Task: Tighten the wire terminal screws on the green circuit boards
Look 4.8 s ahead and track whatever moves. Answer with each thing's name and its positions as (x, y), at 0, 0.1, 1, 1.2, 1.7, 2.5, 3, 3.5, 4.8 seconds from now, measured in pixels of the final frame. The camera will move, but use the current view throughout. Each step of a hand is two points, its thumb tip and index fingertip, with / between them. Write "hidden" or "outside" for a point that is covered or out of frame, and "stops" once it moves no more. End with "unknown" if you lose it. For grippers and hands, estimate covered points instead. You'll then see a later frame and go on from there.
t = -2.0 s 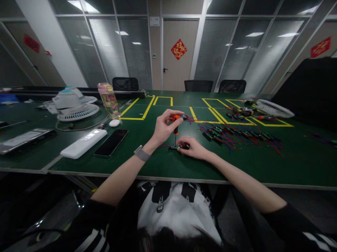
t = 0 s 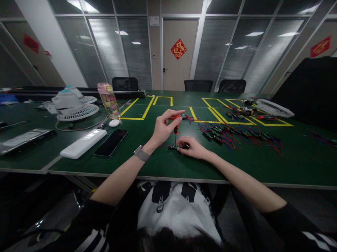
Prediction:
left hand: (181, 118)/(185, 112) (181, 118)/(184, 113) (176, 115)/(185, 109) (181, 117)/(183, 112) (175, 115)/(183, 108) (178, 116)/(184, 109) (176, 116)/(185, 109) (182, 119)/(185, 113) (184, 121)/(186, 114)

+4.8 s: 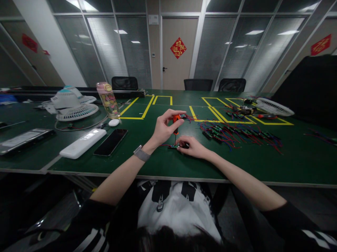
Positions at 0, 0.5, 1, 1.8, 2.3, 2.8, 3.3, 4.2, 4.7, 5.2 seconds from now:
left hand: (184, 120)/(185, 113) (183, 120)/(186, 111) (176, 115)/(184, 107) (178, 115)/(185, 109) (176, 115)/(185, 107) (174, 114)/(182, 106) (180, 116)/(182, 110) (174, 113)/(181, 107) (174, 114)/(182, 107) (177, 114)/(181, 110)

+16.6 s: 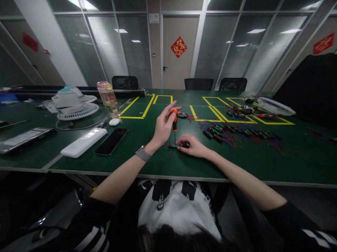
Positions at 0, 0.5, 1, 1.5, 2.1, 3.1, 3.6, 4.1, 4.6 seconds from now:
left hand: (175, 113)/(178, 101) (172, 113)/(182, 104) (180, 116)/(182, 108) (184, 119)/(183, 109) (182, 117)/(183, 107) (178, 118)/(185, 106) (184, 120)/(185, 110) (184, 119)/(185, 108) (180, 117)/(183, 104)

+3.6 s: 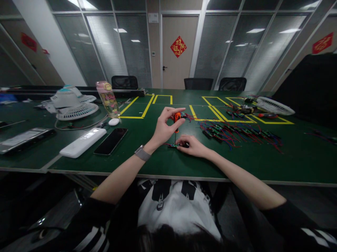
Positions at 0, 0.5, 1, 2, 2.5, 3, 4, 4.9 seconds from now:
left hand: (183, 120)/(184, 109) (184, 119)/(184, 108) (180, 117)/(183, 104) (183, 119)/(183, 109) (180, 116)/(183, 107) (176, 114)/(184, 105) (184, 119)/(183, 110) (178, 115)/(184, 106)

